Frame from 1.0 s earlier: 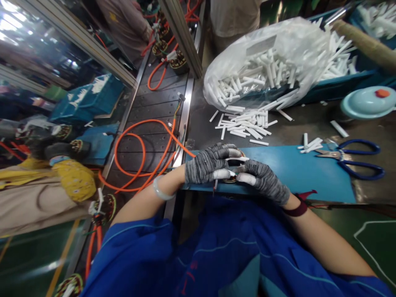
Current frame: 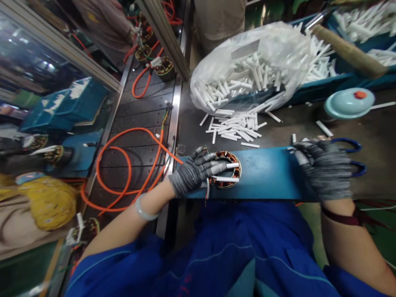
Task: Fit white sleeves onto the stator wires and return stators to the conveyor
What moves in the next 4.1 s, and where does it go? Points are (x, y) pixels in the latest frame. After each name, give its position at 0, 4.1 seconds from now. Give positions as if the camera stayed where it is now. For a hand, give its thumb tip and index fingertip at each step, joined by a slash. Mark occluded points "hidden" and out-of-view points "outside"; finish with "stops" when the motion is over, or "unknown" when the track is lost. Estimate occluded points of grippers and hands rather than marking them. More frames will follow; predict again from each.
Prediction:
copper-wound stator with orange cable: (225, 169) (124, 148)
right hand: (295, 152)/(293, 145) (250, 182)/(243, 178)

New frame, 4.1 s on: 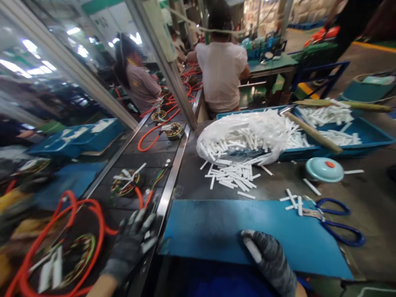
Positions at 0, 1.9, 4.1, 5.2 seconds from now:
copper-wound stator with orange cable: (174, 130) (174, 130) (189, 204) (224, 226)
right hand: (250, 241)/(242, 235) (245, 230)/(241, 228) (245, 238)/(239, 230) (239, 233)/(234, 226)

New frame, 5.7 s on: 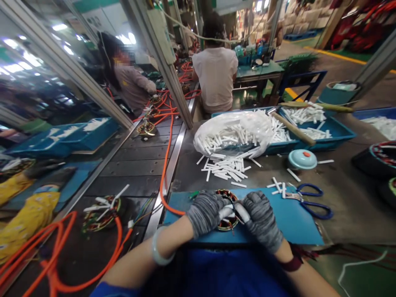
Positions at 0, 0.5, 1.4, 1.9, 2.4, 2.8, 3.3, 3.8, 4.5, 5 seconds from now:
copper-wound stator with orange cable: (225, 210) (224, 208) (225, 207) (225, 207) (223, 208) (225, 207) (227, 207) (219, 200) stops
left hand: (229, 207)/(228, 203) (225, 205)/(224, 205) (238, 214)/(232, 208) (234, 198)/(232, 188) (226, 210)/(234, 201) (226, 211)/(232, 208) (245, 214)/(243, 201) (216, 222)/(218, 192) (226, 218)/(221, 196) (226, 216)/(222, 196)
right hand: (239, 203)/(237, 206) (244, 209)/(231, 202) (242, 211)/(237, 191) (249, 217)/(242, 207) (236, 214)/(228, 211) (230, 212)/(233, 214) (248, 215)/(246, 204) (224, 220)/(229, 205) unknown

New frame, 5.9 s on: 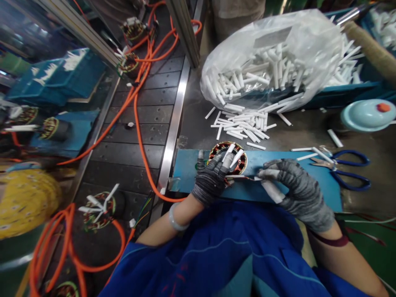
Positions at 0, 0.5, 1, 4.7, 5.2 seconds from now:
copper-wound stator with orange cable: (227, 162) (227, 162) (227, 162) (76, 190) (76, 190)
white sleeve: (262, 178) (239, 177) (233, 177) (91, 181) (91, 181)
left hand: (234, 178)/(231, 157) (234, 177)/(231, 158) (229, 179)/(232, 159) (234, 195)/(242, 173) (234, 197)/(243, 173)
right hand: (265, 179)/(259, 176) (255, 181)/(244, 179) (249, 177)/(242, 174) unknown

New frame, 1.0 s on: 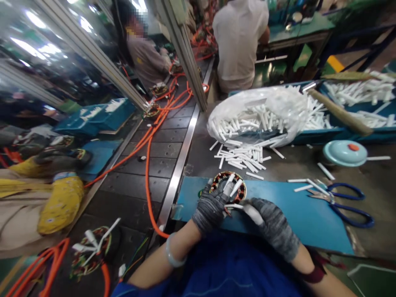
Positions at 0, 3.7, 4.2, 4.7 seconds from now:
copper-wound stator with orange cable: (228, 190) (97, 211) stops
white sleeve: (236, 206) (108, 204) stops
left hand: (231, 209)/(234, 187) (238, 228)/(245, 203) (238, 230)/(246, 203) (237, 232)/(248, 203)

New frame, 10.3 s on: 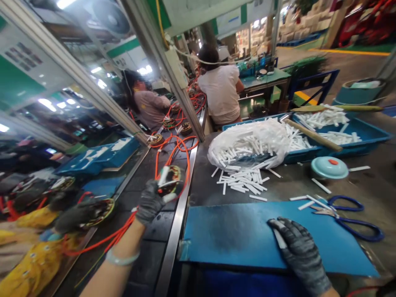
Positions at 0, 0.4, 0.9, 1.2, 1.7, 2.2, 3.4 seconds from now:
copper-wound stator with orange cable: (170, 181) (232, 222) (233, 219) (232, 221) (232, 222) (236, 222) (238, 224)
left hand: (177, 193)/(168, 184) (222, 237)/(224, 226) (241, 224)/(238, 218) (232, 223)/(231, 230) (240, 231)/(230, 229) (245, 234)/(240, 220) (240, 237)/(247, 219)
right hand: (281, 233)/(273, 222) (280, 230)/(272, 220) (256, 226)/(241, 216) (247, 228)/(234, 223) (242, 224)/(237, 214) (253, 226)/(248, 213) (244, 235)/(242, 231)

